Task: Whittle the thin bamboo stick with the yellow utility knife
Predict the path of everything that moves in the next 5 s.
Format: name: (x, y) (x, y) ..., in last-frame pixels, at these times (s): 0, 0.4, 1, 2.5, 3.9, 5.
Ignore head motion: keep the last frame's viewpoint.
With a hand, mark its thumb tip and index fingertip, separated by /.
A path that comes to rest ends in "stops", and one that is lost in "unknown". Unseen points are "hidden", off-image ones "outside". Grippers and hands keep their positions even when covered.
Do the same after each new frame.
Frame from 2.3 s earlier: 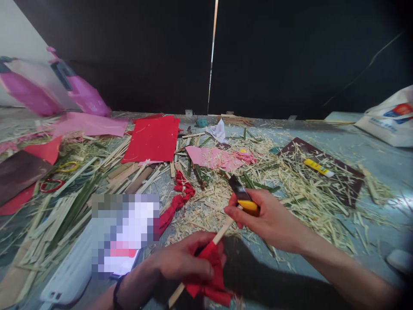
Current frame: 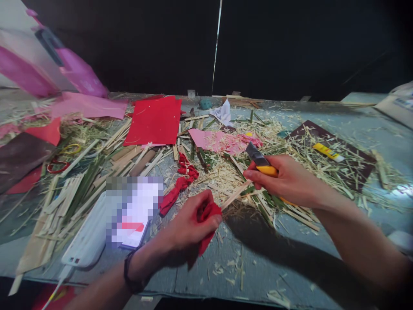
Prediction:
yellow utility knife: (267, 171) (267, 172) (266, 175) (247, 190) (241, 222) (263, 199)
thin bamboo stick: (223, 208) (228, 214) (228, 218) (227, 196) (224, 186) (223, 185)
left hand: (219, 218)/(216, 203) (220, 213)/(226, 223) unknown
right hand: (243, 173)/(252, 183) (242, 174)/(250, 182) (237, 175)/(248, 184) (221, 187)/(238, 200) (221, 215)/(246, 229) (245, 193)/(268, 209)

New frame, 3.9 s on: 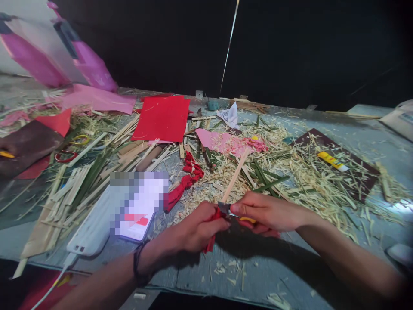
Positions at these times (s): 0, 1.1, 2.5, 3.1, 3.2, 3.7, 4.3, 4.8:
yellow utility knife: (248, 221) (271, 201) (264, 202) (264, 183) (272, 179) (272, 179) (260, 185) (247, 217)
thin bamboo stick: (231, 186) (229, 185) (236, 190) (232, 197) (234, 198) (234, 200) (216, 217) (204, 239)
small red cloth: (212, 227) (215, 215) (216, 221) (216, 218) (217, 216) (217, 231) (213, 223) (213, 221)
left hand: (227, 223)/(219, 230) (225, 212)/(217, 224) (224, 218)/(220, 229) (226, 216)/(223, 224) (230, 217)/(227, 222) (237, 226)/(225, 230) (230, 216)/(221, 225) (233, 213)/(225, 225)
right hand: (228, 213)/(252, 229) (254, 193)/(275, 211) (243, 198)/(269, 215) (238, 184)/(255, 191) (244, 178)/(260, 186) (246, 173)/(257, 183) (233, 180)/(238, 188) (228, 197)/(241, 225)

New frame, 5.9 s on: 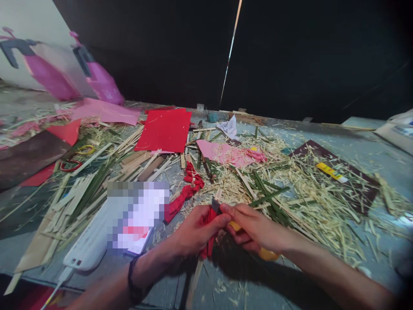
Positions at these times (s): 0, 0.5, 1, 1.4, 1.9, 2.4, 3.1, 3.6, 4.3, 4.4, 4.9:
yellow utility knife: (243, 232) (249, 239) (247, 247) (238, 231) (252, 236) (239, 232) (253, 234) (247, 233) (239, 228) (244, 228) (250, 231)
thin bamboo stick: (201, 256) (201, 251) (200, 248) (207, 239) (204, 248) (207, 238) (203, 249) (202, 246) (207, 237) (205, 237) (202, 247)
small red cloth: (209, 232) (208, 233) (208, 230) (209, 223) (210, 234) (209, 226) (210, 234) (207, 231) (208, 226) (206, 227) (209, 232)
left hand: (230, 216)/(228, 233) (231, 219)/(225, 234) (228, 215)/(221, 232) (223, 202)/(219, 216) (236, 224)/(231, 231) (225, 209)/(222, 226) (237, 226)/(227, 240) (229, 216)/(225, 236) (223, 204)/(223, 221) (224, 207)/(217, 225) (231, 218)/(216, 238)
right hand: (216, 205)/(230, 227) (224, 213)/(234, 234) (221, 209)/(227, 233) (218, 197)/(222, 219) (228, 209)/(239, 234) (217, 197)/(226, 221) (226, 212)/(241, 236) (223, 203)/(232, 228) (222, 196)/(226, 220) (224, 202)/(230, 226) (223, 206)/(236, 230)

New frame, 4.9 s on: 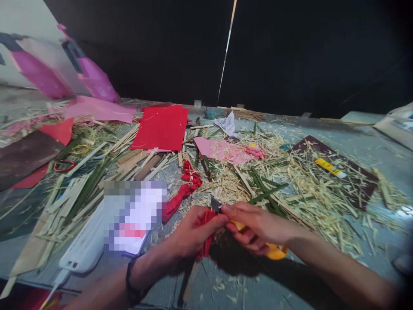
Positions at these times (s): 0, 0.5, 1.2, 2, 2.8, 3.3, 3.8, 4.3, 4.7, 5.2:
yellow utility knife: (247, 230) (237, 231) (244, 231) (250, 232) (239, 216) (250, 234) (247, 231) (237, 224) (237, 232) (254, 213)
thin bamboo stick: (199, 247) (207, 238) (200, 247) (199, 242) (209, 242) (201, 253) (201, 252) (204, 238) (200, 244) (201, 231)
left hand: (228, 217)/(213, 237) (223, 206)/(221, 224) (227, 214)/(219, 236) (230, 222)/(215, 236) (227, 213)/(217, 238) (233, 225)/(212, 241) (229, 219)/(215, 235) (221, 204)/(218, 224) (221, 206)/(220, 227) (217, 204)/(207, 223)
right hand: (220, 205)/(234, 229) (216, 195)/(223, 220) (218, 202)/(230, 227) (222, 207)/(239, 232) (224, 181)/(227, 203) (220, 206)/(232, 231) (219, 205)/(231, 229) (215, 193)/(222, 219) (216, 199)/(220, 228) (233, 184)/(238, 210)

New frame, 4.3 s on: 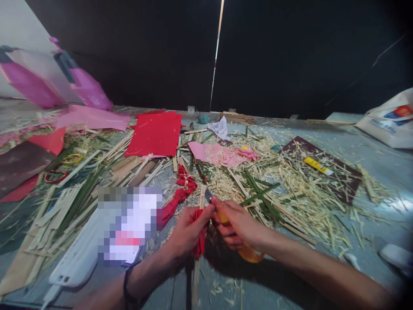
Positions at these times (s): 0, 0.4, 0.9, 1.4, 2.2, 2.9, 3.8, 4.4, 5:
yellow utility knife: (231, 226) (230, 233) (244, 213) (225, 211) (242, 243) (238, 222) (227, 213) (221, 206) (224, 211)
thin bamboo stick: (199, 241) (195, 247) (196, 235) (187, 211) (182, 209) (192, 226) (192, 238) (191, 227) (193, 237)
small red cloth: (199, 230) (198, 230) (197, 230) (185, 208) (179, 205) (194, 220) (195, 225) (192, 220) (194, 227)
left hand: (214, 206)/(213, 227) (214, 209)/(215, 229) (210, 207)/(202, 226) (199, 199)/(194, 204) (190, 201)/(188, 196) (211, 200)/(202, 218) (212, 211)/(207, 222) (205, 197)/(202, 216) (207, 202)/(201, 225)
right hand: (209, 196)/(216, 221) (209, 201)/(214, 230) (224, 186)/(230, 211) (214, 214)/(205, 186) (250, 249)/(234, 247) (225, 229)/(239, 233) (199, 207)/(217, 216) (194, 187)/(210, 205) (195, 192)/(212, 210)

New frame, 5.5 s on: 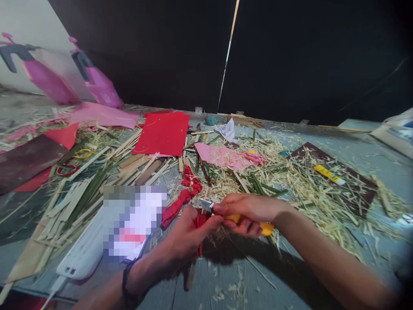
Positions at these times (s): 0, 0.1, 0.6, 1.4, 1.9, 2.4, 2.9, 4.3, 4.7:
yellow utility knife: (237, 219) (235, 218) (225, 212) (234, 197) (243, 211) (247, 244) (250, 242) (244, 237) (251, 222)
thin bamboo stick: (196, 243) (196, 242) (196, 231) (199, 238) (197, 244) (198, 248) (196, 246) (195, 251) (197, 244)
small red cloth: (200, 230) (199, 229) (197, 226) (201, 234) (200, 235) (203, 238) (202, 238) (203, 234) (202, 234)
left hand: (219, 215)/(215, 225) (217, 213)/(214, 228) (209, 201)/(201, 225) (221, 220)/(207, 235) (226, 222)/(206, 240) (233, 235)/(214, 251) (231, 231)/(217, 244) (226, 222)/(207, 240) (225, 214)/(205, 235)
right hand: (209, 208)/(229, 223) (206, 203)/(226, 221) (203, 186)/(216, 210) (214, 197)/(219, 202) (218, 211)/(231, 223) (230, 226)/(242, 251) (221, 221)/(236, 243) (217, 210)/(230, 233) (228, 196)/(239, 220)

